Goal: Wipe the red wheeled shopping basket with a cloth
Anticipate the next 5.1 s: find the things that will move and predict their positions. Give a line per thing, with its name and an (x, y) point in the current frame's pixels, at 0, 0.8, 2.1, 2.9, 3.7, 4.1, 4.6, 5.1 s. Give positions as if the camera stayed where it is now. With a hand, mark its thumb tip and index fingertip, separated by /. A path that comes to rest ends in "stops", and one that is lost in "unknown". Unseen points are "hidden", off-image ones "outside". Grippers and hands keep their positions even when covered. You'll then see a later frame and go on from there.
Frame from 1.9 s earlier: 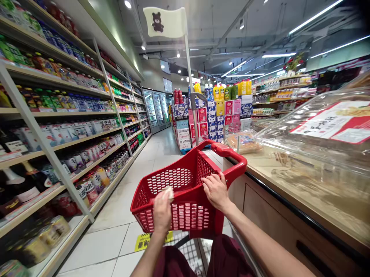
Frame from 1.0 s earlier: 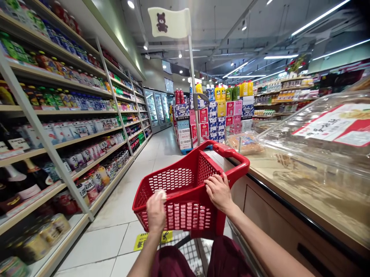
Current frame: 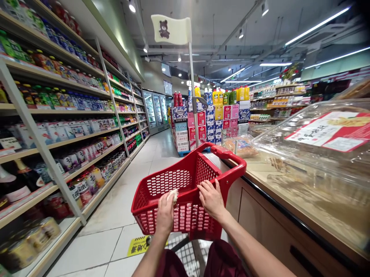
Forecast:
small white cloth: (173, 195) (182, 194) (180, 193) (201, 184) (202, 177) (215, 169) (200, 177) (191, 188)
left hand: (166, 204)/(170, 196) (174, 202)/(178, 194) (174, 199)/(176, 190) (163, 213)/(162, 198) (177, 211)/(176, 194) (177, 212)/(177, 194) (176, 213)/(176, 194) (175, 215)/(176, 195)
right hand: (200, 192)/(196, 186) (201, 193)/(196, 187) (205, 191)/(201, 186) (200, 188)/(197, 187) (207, 179)/(201, 177) (220, 173)/(214, 172) (209, 180)/(203, 179) (196, 185)/(193, 185)

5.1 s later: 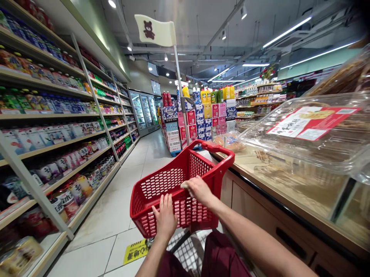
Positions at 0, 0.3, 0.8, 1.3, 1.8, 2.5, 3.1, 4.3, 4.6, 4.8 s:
small white cloth: (186, 186) (191, 183) (193, 186) (226, 162) (215, 191) (207, 170) (202, 197) (155, 223) (163, 218) (168, 190)
right hand: (190, 183)/(188, 183) (191, 183)/(190, 180) (204, 190)/(199, 188) (228, 168)/(227, 159) (221, 190)/(214, 186) (206, 174)/(204, 166) (203, 199)/(194, 196) (150, 232)/(143, 230) (159, 225)/(152, 224) (167, 212)/(160, 208)

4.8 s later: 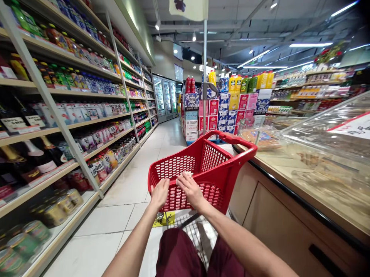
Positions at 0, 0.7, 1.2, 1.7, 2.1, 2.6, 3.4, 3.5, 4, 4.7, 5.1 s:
small white cloth: (187, 176) (202, 171) (214, 184) (226, 177) (242, 173) (249, 147) (246, 153) (229, 162) (250, 152) (234, 159) (238, 157)
left hand: (168, 182)/(170, 182) (183, 181)/(182, 180) (196, 183)/(191, 177) (198, 185)/(191, 177) unknown
right hand: (184, 196)/(178, 191) (202, 189)/(195, 182) (213, 189)/(205, 183) (230, 181)/(221, 176) (247, 179)/(238, 170) (245, 164)/(239, 154) (239, 163)/(230, 158) (234, 166)/(225, 162) (240, 162)/(232, 158) (236, 167)/(225, 162) (234, 166)/(224, 161)

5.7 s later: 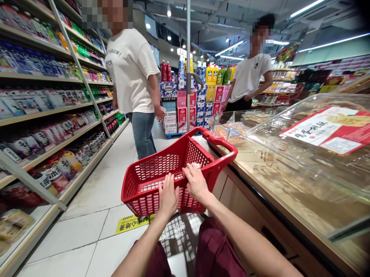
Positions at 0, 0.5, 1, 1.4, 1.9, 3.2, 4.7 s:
small white cloth: (194, 167) (183, 174) (171, 179) (177, 177) (143, 187) (144, 188) (164, 182)
left hand: (176, 187)/(174, 175) (180, 179)/(181, 172) (171, 184)/(172, 178) (174, 184)/(177, 175) (146, 192)/(147, 183) (144, 191)/(144, 184) (157, 190)/(162, 181)
right hand: (193, 178)/(186, 166) (194, 170)/(190, 163) (192, 174)/(188, 168) (189, 178)/(185, 172) (189, 179)/(184, 172) (188, 180)/(185, 173) (186, 182)/(182, 172)

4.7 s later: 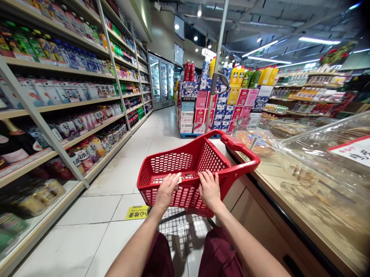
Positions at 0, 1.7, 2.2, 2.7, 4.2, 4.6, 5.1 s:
small white cloth: (178, 180) hidden (166, 178) (169, 178) (211, 165) (201, 166) (211, 159)
red wheeled shopping basket: (192, 175) (183, 177) (188, 174) (187, 173) (183, 171) (183, 170) (178, 171)
right hand: (201, 183)/(198, 173) (195, 185)/(190, 173) (194, 183)/(192, 172) (194, 183)/(191, 172) (210, 163)/(208, 162) (205, 168)/(201, 164) (212, 162)/(208, 159)

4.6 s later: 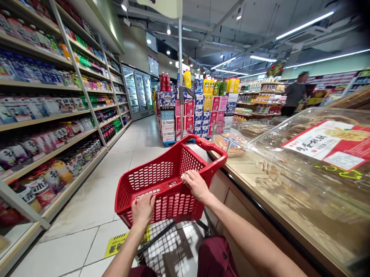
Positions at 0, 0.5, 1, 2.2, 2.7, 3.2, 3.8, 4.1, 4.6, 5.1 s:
small white cloth: (185, 178) (194, 169) (195, 169) (163, 214) (134, 207) (156, 197) (176, 195) (182, 196) (201, 168) (213, 168)
left hand: (153, 196)/(153, 197) (153, 197)/(154, 196) (153, 199)/(155, 194) (132, 219)/(137, 201) (121, 220)/(123, 197) (130, 218)/(138, 201) (149, 210)/(153, 194) (153, 211)/(157, 192) stops
right hand: (190, 179)/(185, 175) (195, 172)/(191, 170) (198, 175)/(191, 172) (161, 212)/(154, 209) (136, 221)/(131, 216) (155, 210)/(148, 207) (178, 203)/(172, 199) (182, 198)/(176, 195) (202, 182)/(196, 178) (214, 176)/(207, 171)

